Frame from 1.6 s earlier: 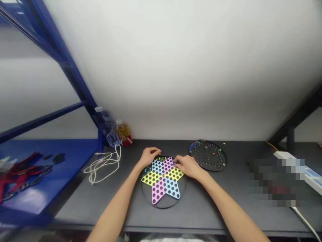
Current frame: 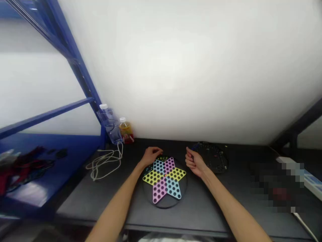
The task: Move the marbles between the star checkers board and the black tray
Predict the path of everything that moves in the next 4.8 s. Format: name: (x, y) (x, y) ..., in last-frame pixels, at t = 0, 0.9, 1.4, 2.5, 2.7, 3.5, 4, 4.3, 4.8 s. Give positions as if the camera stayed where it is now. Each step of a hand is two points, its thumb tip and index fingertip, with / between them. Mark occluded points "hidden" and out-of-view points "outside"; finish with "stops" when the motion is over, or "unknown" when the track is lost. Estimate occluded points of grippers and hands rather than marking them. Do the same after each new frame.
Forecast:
star checkers board: (165, 180) (165, 180) (164, 180) (167, 187) stops
left hand: (162, 151)/(164, 152) (162, 151)/(163, 152) (158, 157)/(159, 157) (164, 150)/(164, 155) stops
right hand: (188, 147)/(191, 156) (206, 146)/(205, 146) (178, 163)/(176, 161) (184, 155)/(185, 163) (187, 150)/(184, 157) (184, 154)/(186, 162) (181, 169)/(181, 170) (183, 170)/(182, 171) (186, 152)/(187, 161)

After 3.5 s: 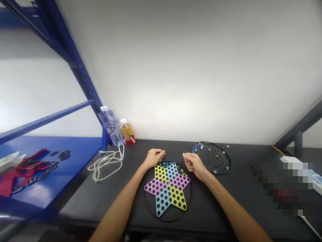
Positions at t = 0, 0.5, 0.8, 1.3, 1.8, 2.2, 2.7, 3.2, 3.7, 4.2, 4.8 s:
right hand: (184, 154)/(187, 162) (182, 170)/(182, 171) (184, 171)/(183, 172) (186, 152)/(188, 161) (181, 172)/(181, 173) (185, 157)/(185, 160) (183, 171)/(182, 170) (188, 151)/(185, 156) (182, 170)/(181, 170) (180, 169)/(179, 167) (184, 163)/(189, 169)

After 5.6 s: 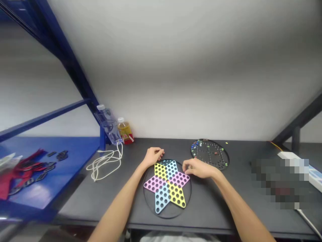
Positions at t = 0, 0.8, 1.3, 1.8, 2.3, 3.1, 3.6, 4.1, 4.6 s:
left hand: (164, 150)/(164, 154) (164, 150)/(164, 155) (164, 150)/(164, 155) (156, 164)/(157, 163) (161, 162)/(162, 162) (163, 155)/(160, 157) (164, 155)/(165, 155) (163, 150)/(164, 156) (163, 150)/(164, 155)
right hand: (187, 174)/(185, 174) (208, 141)/(211, 149) (208, 145)/(208, 150) (209, 143)/(209, 147) (180, 161)/(178, 161) (183, 164)/(181, 166) (179, 168)/(178, 170) (188, 151)/(186, 154) (181, 167)/(180, 165)

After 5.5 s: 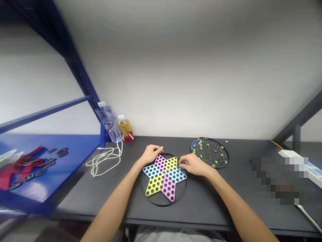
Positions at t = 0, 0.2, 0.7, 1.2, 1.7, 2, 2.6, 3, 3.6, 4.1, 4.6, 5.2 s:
left hand: (163, 148)/(163, 153) (163, 148)/(163, 153) (163, 148)/(163, 153) (163, 148)/(163, 153) (163, 148)/(163, 153) (163, 148)/(163, 153) (163, 148)/(163, 153) (163, 148)/(163, 153) (162, 148)/(163, 153) (160, 150)/(161, 153) (157, 154)/(157, 156) (160, 153)/(160, 155)
right hand: (180, 165)/(182, 167) (179, 159)/(182, 162) (180, 163)/(182, 165) (185, 153)/(185, 157) (182, 162)/(181, 166) (182, 165)/(182, 166) (182, 163)/(182, 167) (182, 163)/(182, 163) (209, 143)/(213, 149) (206, 141)/(207, 145) (193, 146)/(194, 149) (182, 157)/(181, 158)

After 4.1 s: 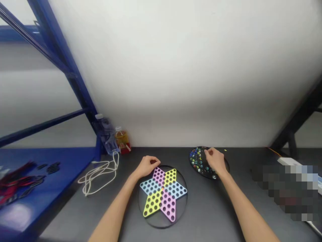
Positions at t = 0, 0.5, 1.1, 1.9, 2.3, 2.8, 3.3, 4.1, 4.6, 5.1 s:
star checkers board: (163, 194) (164, 193) (169, 191) (169, 191) (168, 181) (161, 155) (175, 154) (165, 167) (168, 172) (167, 172)
left hand: (160, 162)/(160, 165) (156, 166)/(156, 168) (159, 166)/(159, 167) (156, 170)/(153, 173) (160, 162)/(159, 159) (156, 153)/(150, 139) (171, 176)/(179, 164) (154, 159)/(152, 156) (153, 162)/(152, 163) (148, 159)/(150, 155)
right hand: (206, 151)/(207, 154) (193, 156)/(194, 159) (182, 169)/(181, 170) (170, 184)/(172, 182) (172, 173)/(174, 174) (186, 155)/(182, 157) (179, 157)/(177, 156) (208, 161)/(205, 160) (204, 160)/(201, 160) (185, 172)/(182, 161)

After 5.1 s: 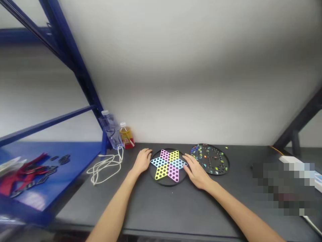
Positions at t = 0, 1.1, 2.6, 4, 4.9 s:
star checkers board: (169, 166) (163, 161) stops
round black tray: (210, 159) (199, 161) stops
left hand: (151, 154)/(153, 151) (149, 151)/(150, 152) (145, 153)/(146, 149) stops
right hand: (186, 167)/(183, 156) (215, 154)/(210, 150) (213, 154)/(212, 153) (218, 146)/(213, 152) (213, 146)/(217, 153)

